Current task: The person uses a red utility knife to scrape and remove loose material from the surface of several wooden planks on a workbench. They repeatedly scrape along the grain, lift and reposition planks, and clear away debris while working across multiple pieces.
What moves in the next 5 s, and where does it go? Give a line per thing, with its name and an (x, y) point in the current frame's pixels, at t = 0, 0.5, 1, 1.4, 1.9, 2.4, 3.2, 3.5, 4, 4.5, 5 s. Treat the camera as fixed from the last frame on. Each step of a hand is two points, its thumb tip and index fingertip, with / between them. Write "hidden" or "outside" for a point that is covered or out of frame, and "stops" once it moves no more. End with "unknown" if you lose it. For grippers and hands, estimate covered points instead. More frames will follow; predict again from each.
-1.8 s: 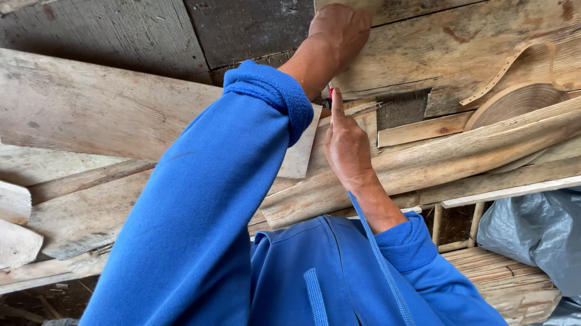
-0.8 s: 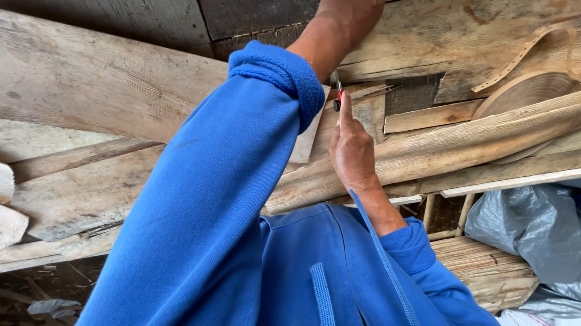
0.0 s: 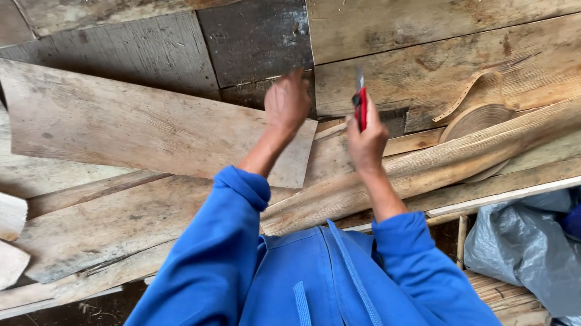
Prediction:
red utility knife: (361, 101) (365, 86) (364, 87) (378, 125) (367, 175) (394, 139) (372, 81) (371, 80) (373, 80) (378, 80) (340, 108)
wide pinkish-brown veneer plank: (154, 129) (154, 129) (154, 129) (154, 129) (154, 129) (172, 139) (158, 131) stops
left hand: (307, 85)/(304, 74) (321, 98)/(311, 79) (311, 99)/(309, 91) (269, 189)/(270, 179) (274, 222)/(270, 208) (313, 157)/(303, 144) (327, 111)/(312, 101) (316, 97)/(310, 93) (311, 89)/(306, 78) (320, 48)/(318, 48) (330, 85)/(335, 69)
right hand: (345, 118)/(359, 94) (354, 103)/(364, 94) (355, 102)/(363, 95) (364, 141)/(369, 133) (352, 189)/(356, 185) (375, 156)/(382, 150) (364, 101)/(375, 98) (363, 100)/(375, 97) (365, 101)/(376, 97) (371, 94)/(378, 102) (344, 121)/(344, 98)

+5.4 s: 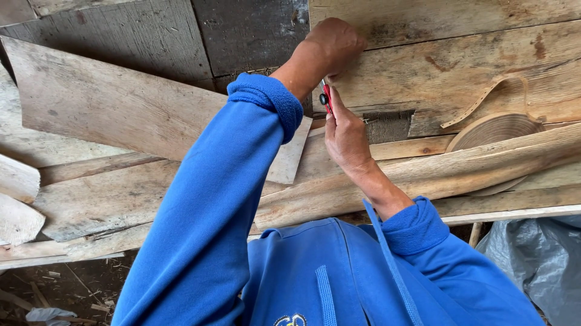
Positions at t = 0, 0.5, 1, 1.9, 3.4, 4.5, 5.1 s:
red utility knife: (327, 98) (323, 94) (322, 105) (322, 98) (336, 96) (368, 62) (293, 20)
left hand: (328, 70)/(338, 61) (332, 70)/(340, 57) (323, 75)/(340, 62) (329, 70)/(342, 60) (333, 51)/(343, 54) (305, 83)/(303, 84) (222, 254)/(223, 247)
right hand: (333, 116)/(332, 85) (328, 122)/(332, 88) (327, 126)/(329, 96) (323, 122)/(329, 89) (339, 109)/(338, 82) (353, 77)/(357, 73) (299, 36)/(306, 22)

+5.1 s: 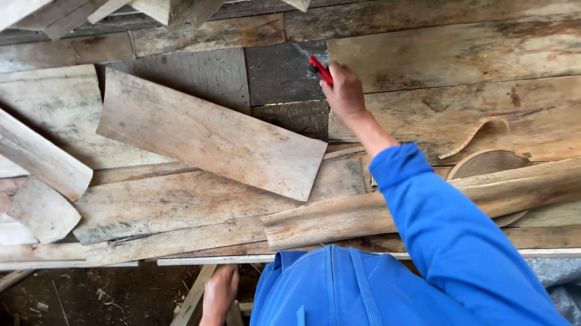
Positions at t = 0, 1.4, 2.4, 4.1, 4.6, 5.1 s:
red utility knife: (319, 69) (334, 174) (372, 94) (347, 81) (106, 88) (99, 89)
wide pinkish-brown veneer plank: (211, 136) (217, 135) (237, 83) (262, 82) (244, 80) (233, 80)
left hand: (236, 273)/(236, 267) (177, 176)/(177, 171) (112, 131)/(101, 116) (114, 129)/(85, 116) (102, 146)/(77, 144) (97, 147)/(78, 144)
right hand: (322, 81)/(329, 70) (323, 184)/(326, 181) (353, 95)/(364, 92) (340, 80)/(339, 80) (107, 115)/(113, 108) (102, 112)/(104, 107)

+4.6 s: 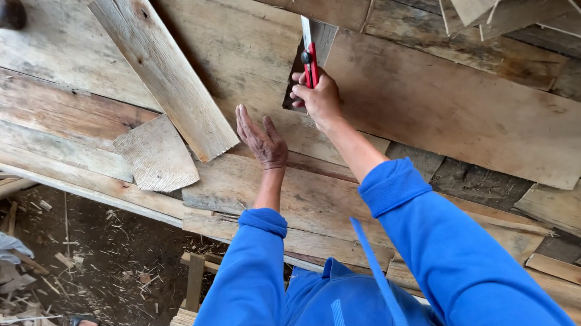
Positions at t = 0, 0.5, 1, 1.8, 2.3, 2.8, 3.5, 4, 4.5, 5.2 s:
red utility knife: (310, 58) (298, 53) (298, 54) (532, 286) (573, 170) (574, 168) (567, 171) (564, 171) (566, 158) (565, 138)
wide pinkish-brown veneer plank: (449, 107) (445, 105) (444, 104) (449, 110) (451, 114) (441, 111) (441, 109) (433, 105) stops
left hand: (267, 118)/(242, 106) (261, 118)/(242, 107) (264, 117)/(246, 104) (296, 113)/(285, 100) (311, 110)/(295, 96) (300, 103)/(282, 93) (281, 97)/(283, 83) (291, 95)/(290, 79) (292, 98)/(293, 80) (299, 97)/(295, 76)
right hand: (294, 88)/(302, 83) (284, 80)/(291, 77) (293, 81)/(296, 78) (501, 290)/(505, 279) (545, 175)/(554, 174) (533, 173)/(545, 171) (526, 171)/(539, 169) (533, 177)/(543, 174) (538, 169)/(550, 168) (553, 147)/outside

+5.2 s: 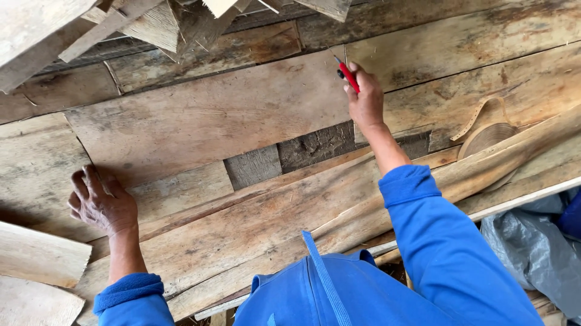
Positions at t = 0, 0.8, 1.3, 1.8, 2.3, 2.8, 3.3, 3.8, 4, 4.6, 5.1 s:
red utility knife: (347, 74) (321, 69) (317, 74) (319, 73) (323, 74) (265, 110) (266, 109) (254, 148) (257, 148) (255, 142) (252, 140)
left hand: (109, 178)/(89, 164) (147, 180)/(91, 166) (145, 186)/(91, 177) (177, 190)/(163, 184) (176, 192)/(162, 182) (202, 204)/(191, 194) (196, 207)/(199, 206) (198, 191)/(189, 182) (199, 186)/(184, 174) (208, 183)/(184, 170) (208, 185)/(184, 170)
right hand: (347, 85)/(352, 65) (325, 77)/(331, 60) (319, 82)/(322, 68) (325, 80)/(326, 63) (332, 87)/(329, 75) (266, 116)/(260, 88) (266, 118)/(260, 86) (258, 153)/(244, 127) (262, 147)/(242, 124) stops

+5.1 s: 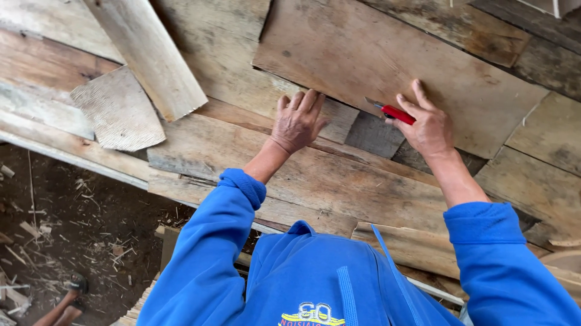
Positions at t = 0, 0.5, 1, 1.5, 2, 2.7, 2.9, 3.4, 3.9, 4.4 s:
red utility knife: (393, 112) (395, 116) (398, 125) (401, 122) (401, 122) (399, 121) (397, 117) (400, 120) (414, 55) (406, 66)
thin wood sliver: hidden hidden hidden hidden hidden (368, 138) (367, 153) (365, 192) stops
left hand: (329, 122)/(323, 95) (311, 103)/(301, 83) (268, 86)/(271, 67) (277, 80)/(278, 80) (271, 77)/(278, 79) (345, 130)/(350, 135) (353, 174)/(349, 173) (269, 61)/(257, 47) (261, 65)/(252, 62) (259, 65)/(253, 65)
right hand: (390, 123)/(397, 96) (389, 126)/(398, 98) (397, 126)/(404, 99) (405, 125)/(404, 100) (403, 125)/(404, 99) (400, 121)/(407, 96) (399, 120)/(403, 97) (398, 124)/(400, 101) (409, 67)/(430, 35) (405, 73)/(421, 43)

